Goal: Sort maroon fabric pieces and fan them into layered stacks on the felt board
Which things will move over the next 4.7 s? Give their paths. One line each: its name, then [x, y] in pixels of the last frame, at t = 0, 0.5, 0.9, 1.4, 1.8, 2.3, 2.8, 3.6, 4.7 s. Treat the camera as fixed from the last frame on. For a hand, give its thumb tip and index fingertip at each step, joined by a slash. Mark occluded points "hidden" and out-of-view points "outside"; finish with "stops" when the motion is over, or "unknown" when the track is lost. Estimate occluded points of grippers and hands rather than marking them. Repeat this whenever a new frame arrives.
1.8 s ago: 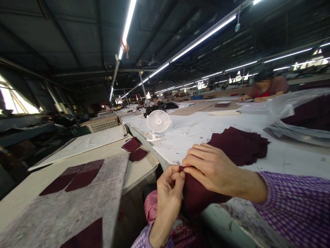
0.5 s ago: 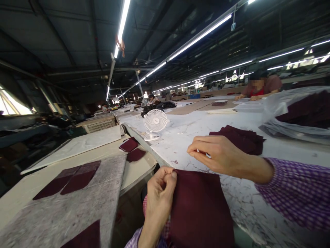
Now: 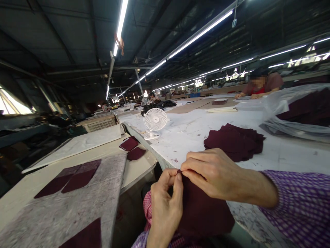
plain maroon fabric piece: [204, 210] [205, 213] [196, 206] [196, 205] [199, 202] [193, 206] [197, 211] [191, 192] [228, 190]
left hand: [180, 174]/[183, 180] [182, 177]/[187, 184] [175, 172]/[176, 180] [179, 174]/[182, 177] [181, 177]/[184, 181] [172, 173]/[175, 173] [176, 174]/[178, 174] [173, 169]/[175, 174] [196, 172]/[201, 172]
right hand: [186, 170]/[186, 175] [188, 170]/[190, 176] [185, 162]/[188, 167] [184, 170]/[186, 173] [187, 167]/[190, 172] [184, 168]/[187, 169] [186, 164]/[190, 170] [185, 158]/[184, 160] [209, 166]/[207, 167]

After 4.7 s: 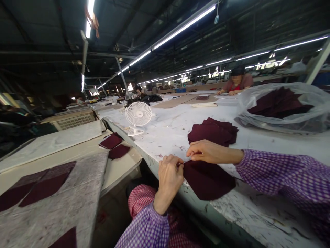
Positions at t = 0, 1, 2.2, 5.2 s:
left hand: [180, 165]/[184, 164] [180, 165]/[184, 168] [176, 166]/[179, 167] outside
right hand: [192, 159]/[190, 160] [190, 163]/[188, 166] [194, 165]/[183, 167] [151, 156]/[147, 156]

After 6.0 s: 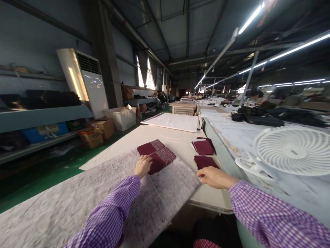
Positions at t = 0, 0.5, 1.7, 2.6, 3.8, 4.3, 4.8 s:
gray felt board: [106, 201] [117, 187] stops
right hand: [202, 180]/[197, 179] [175, 159]/[174, 154] [168, 152]/[166, 151] [168, 152]/[165, 152] [168, 147]/[169, 147] [164, 152]/[165, 148] [161, 159]/[172, 151]

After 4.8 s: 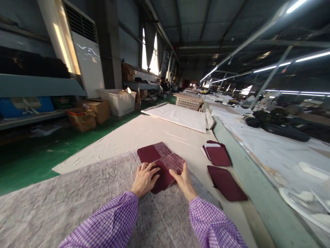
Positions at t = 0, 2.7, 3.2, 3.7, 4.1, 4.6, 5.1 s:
left hand: [157, 175]/[161, 170] [153, 176]/[151, 174] [220, 222]/[215, 211] unknown

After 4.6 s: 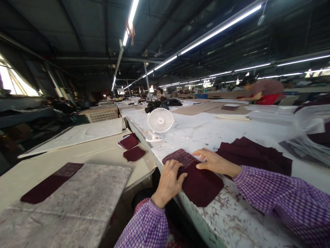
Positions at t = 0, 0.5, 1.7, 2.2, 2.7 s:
stack of maroon fabric with speckled band: [193, 176] [193, 177] [191, 174] [188, 170] [186, 170]
left hand: [186, 173]/[185, 167] [186, 174]/[185, 164] [180, 165]/[189, 164] [179, 166]/[189, 168] [172, 148]/[175, 148]
right hand: [197, 166]/[192, 157] [199, 167]/[198, 165] unknown

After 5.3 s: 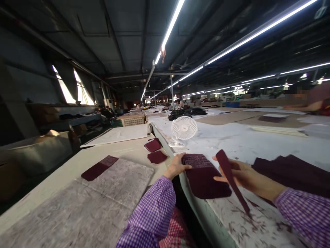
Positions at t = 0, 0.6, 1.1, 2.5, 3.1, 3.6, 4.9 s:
maroon fabric piece with speckled edge: [231, 179] [235, 197] outside outside outside outside outside
right hand: [225, 168]/[215, 159] [230, 174]/[218, 157] [256, 215]/[236, 189] [264, 205]/[257, 203] [263, 207]/[245, 206] [262, 215]/[235, 207] [245, 208]/[245, 209]

